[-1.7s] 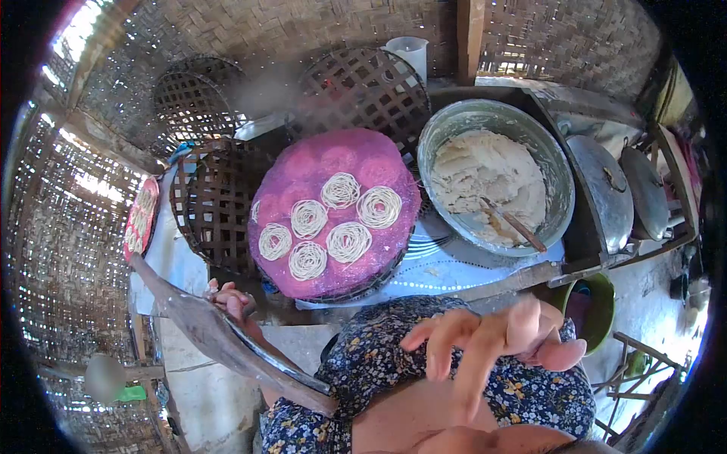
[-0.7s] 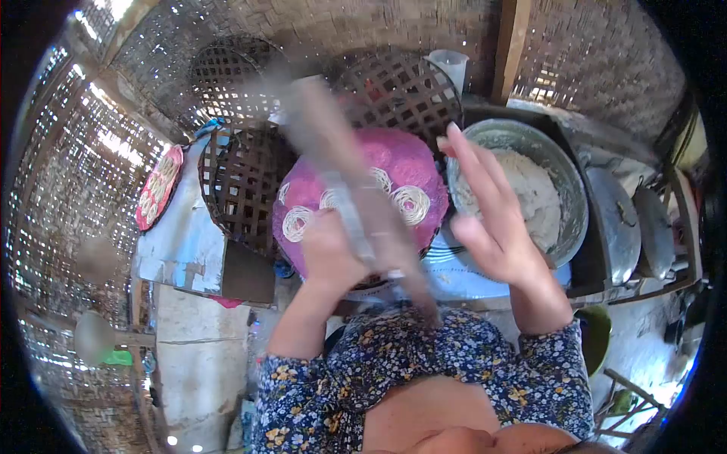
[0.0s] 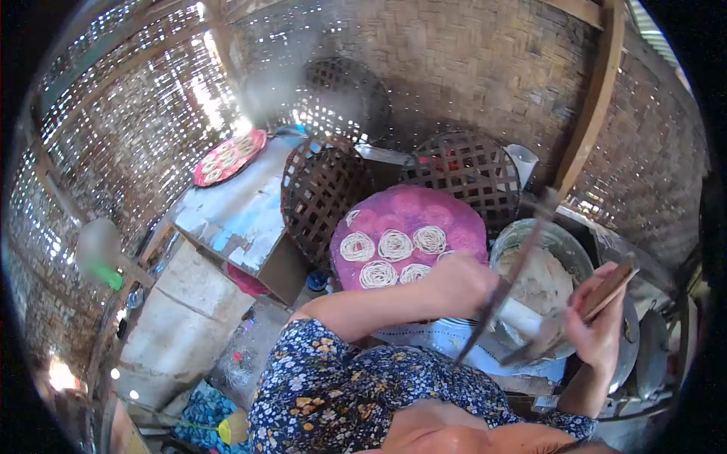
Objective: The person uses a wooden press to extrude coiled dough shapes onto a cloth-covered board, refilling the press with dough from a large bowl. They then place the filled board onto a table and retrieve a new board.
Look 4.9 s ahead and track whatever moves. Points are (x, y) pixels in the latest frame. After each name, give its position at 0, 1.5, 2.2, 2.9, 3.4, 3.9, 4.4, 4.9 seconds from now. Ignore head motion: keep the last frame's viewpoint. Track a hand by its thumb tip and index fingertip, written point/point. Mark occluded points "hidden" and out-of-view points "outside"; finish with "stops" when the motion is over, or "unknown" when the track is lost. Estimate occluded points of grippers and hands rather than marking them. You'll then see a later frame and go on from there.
wooden press half with metal cylinder: (501, 289) (417, 238) (406, 252) (515, 276) (493, 257) (511, 273) (517, 253) (523, 252)
wooden press half with white plunger: (562, 323) (487, 274) (468, 289) (493, 289) (501, 290) (490, 291) (499, 273) (526, 285)
wooden dough spatula: hidden (557, 297) (551, 318) (580, 272) (573, 265) (610, 276) (560, 237) (552, 252)
left hand: (477, 292)/(477, 284) (446, 257)/(434, 221) (432, 266)/(428, 235) (517, 286)/(518, 262) (503, 264)/(502, 249) (514, 276)/(511, 265) (517, 255)/(515, 240) (524, 251)/(524, 240)
right hand: (579, 306)/(606, 270) (564, 300)/(564, 301) (562, 324)/(562, 321) (595, 293)/(592, 275) (599, 282)/(602, 269) (570, 287)/(569, 279) (572, 279)/(585, 270) (567, 276)/(576, 272)

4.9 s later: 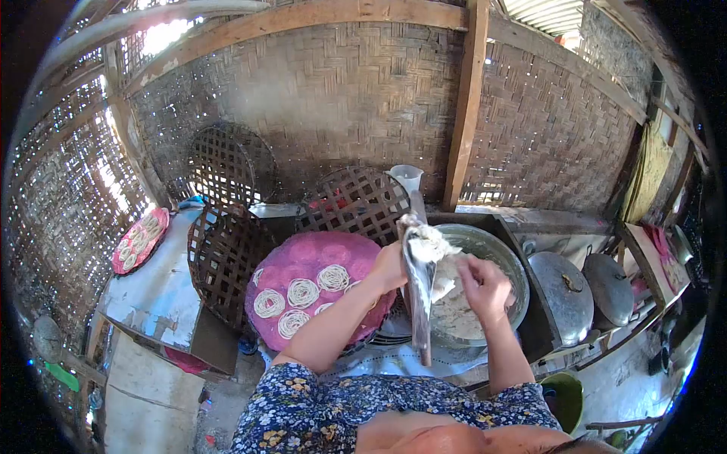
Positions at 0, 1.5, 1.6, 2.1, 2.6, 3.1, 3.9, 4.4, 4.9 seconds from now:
wooden press half with metal cylinder: (418, 261) (309, 235) (303, 230) (384, 292) (305, 282) (142, 347) (132, 355) stops
wooden press half with white plunger: (432, 289) (363, 287) (372, 273) (400, 244) (346, 229) (191, 314) (184, 327) (180, 320) (177, 323)
wooden dough spatula: (448, 251) (406, 312) (416, 307) (428, 291) (446, 267) (474, 318) stops
left hand: (418, 260)/(416, 250) (311, 251)/(323, 235) (320, 248)/(326, 230) (389, 270)/(385, 255) (295, 259)/(295, 238) (144, 341)/(140, 323) (137, 356)/(129, 337) stops
right hand: (466, 267)/(473, 261) (437, 319)/(438, 312) (443, 318)/(443, 312) (448, 310)/(447, 307) (465, 293)/(467, 291) (396, 271)/(392, 273) (399, 294)/(393, 294) (395, 324)/(389, 319) (387, 331)/(382, 323)

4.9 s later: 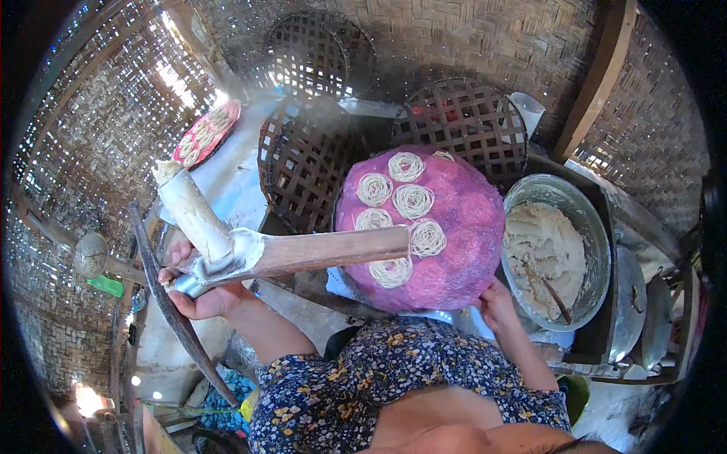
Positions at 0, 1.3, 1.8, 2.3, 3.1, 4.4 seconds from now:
wooden press half with metal cylinder: (164, 297) (356, 255) (396, 248) (413, 249) (388, 265) (382, 269)
wooden press half with white plunger: (229, 254) (484, 251) (444, 259) (476, 240) (412, 254) (415, 271)
left hand: (172, 296)/(164, 276) (373, 286)/(376, 239) (409, 280)/(412, 229) (379, 260)/(411, 163) (292, 172)/(318, 177) (286, 177)/(337, 186)
right hand: (475, 286)/(472, 274) (451, 310)/(520, 192) (431, 319)/(444, 278) (513, 338)/(455, 288) (475, 308)/(456, 291) (493, 350)/(477, 302)

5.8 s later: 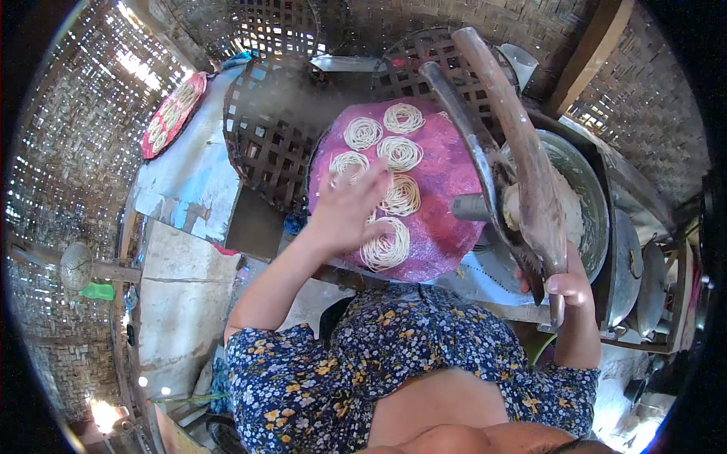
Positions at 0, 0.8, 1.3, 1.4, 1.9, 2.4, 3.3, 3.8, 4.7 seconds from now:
wooden press half with metal cylinder: (500, 204) (446, 199) (448, 199) (439, 177) (446, 211) (468, 193) (488, 169) (453, 145) (457, 120)
wooden press half with white plunger: (538, 204) (484, 204) (494, 208) (489, 192) (495, 222) (507, 214) (520, 170) (477, 140) (499, 122)
left hand: (391, 219)/(385, 172) (339, 87)/(392, 64) (310, 72)/(378, 37) (302, 62)/(370, 24) (319, 79)/(396, 54) (484, 187)/(486, 187) (376, 24)/(454, 24) (356, 49)/(400, 33) (317, 8)/outside
right hand: (550, 284)/(521, 246) (528, 250)/(518, 258) (542, 273)/(529, 239) (541, 265)/(534, 222) (534, 292)/(527, 253) (540, 281)/(537, 259) (563, 218)/(533, 237) (512, 168)/(511, 198) (543, 178)/(546, 173)

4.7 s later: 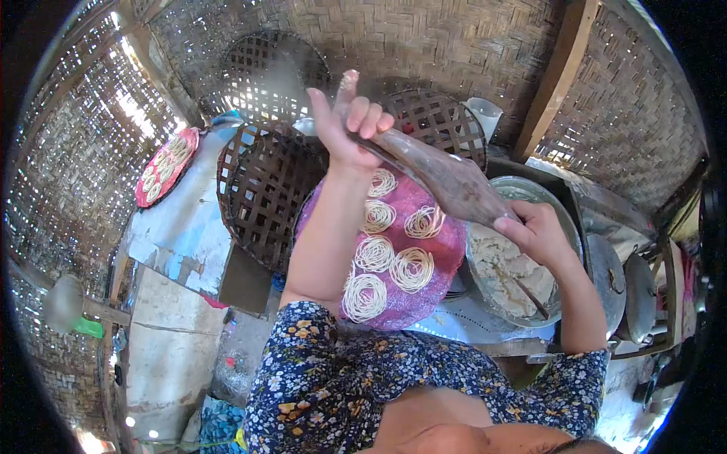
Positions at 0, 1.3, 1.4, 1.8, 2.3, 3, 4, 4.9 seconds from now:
wooden press half with metal cylinder: (418, 187) (438, 200) (439, 198) (464, 177) (479, 176) (292, 294) (275, 316) (277, 321)
wooden press half with white plunger: (452, 185) (472, 213) (473, 211) (493, 193) (505, 193) (263, 284) (248, 313) (247, 316)
left hand: (305, 92)/(348, 78) (456, 188)/(456, 189) (459, 195)/(458, 193) (445, 198)/(440, 197) (424, 216)/(422, 186) (264, 229)/(229, 207) (263, 293)/(281, 261) (268, 309)/(278, 266)
right hand: (495, 224)/(501, 218) (503, 254)/(507, 251) (503, 252)/(509, 250) (515, 238)/(516, 240) (525, 236)/(523, 242) (468, 221)/(462, 222) (440, 304)/(434, 292) (447, 280)/(449, 269)

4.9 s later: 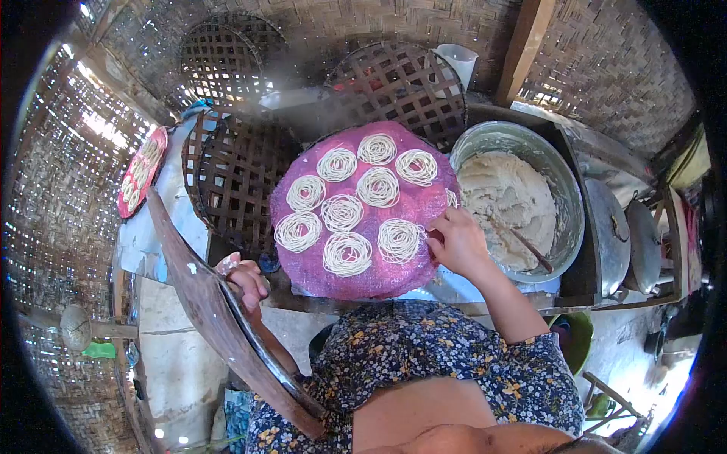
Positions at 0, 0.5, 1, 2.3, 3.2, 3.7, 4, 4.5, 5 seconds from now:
wooden press half with metal cylinder: (242, 312) (244, 306) (246, 311) (521, 165) (380, 142) (244, 221) (193, 266) (253, 242) (507, 190)
wooden press half with white plunger: (211, 312) (215, 307) (219, 309) (605, 176) (560, 176) (421, 217) (368, 247) (430, 250) (518, 245)
wooden dough spatula: (524, 243) (524, 243) (524, 243) (524, 243) (531, 231) (535, 225) (508, 204) (504, 219) (593, 205)
left hand: (230, 301)/(236, 254) (237, 298)/(238, 250) (232, 301)/(242, 251) (471, 193)/(468, 179) (420, 169)/(433, 116) (261, 264)/(272, 168) (202, 309)/(209, 204) (301, 271)/(296, 193) (516, 212)/(511, 174)
right hand: (433, 240)/(433, 229) (431, 236)/(433, 233) (431, 256)/(428, 249) (560, 195)/(621, 137) (586, 219)/(592, 193) (534, 234)/(531, 229) (501, 213)/(503, 211) (498, 223)/(504, 232) (616, 235)/(589, 236)

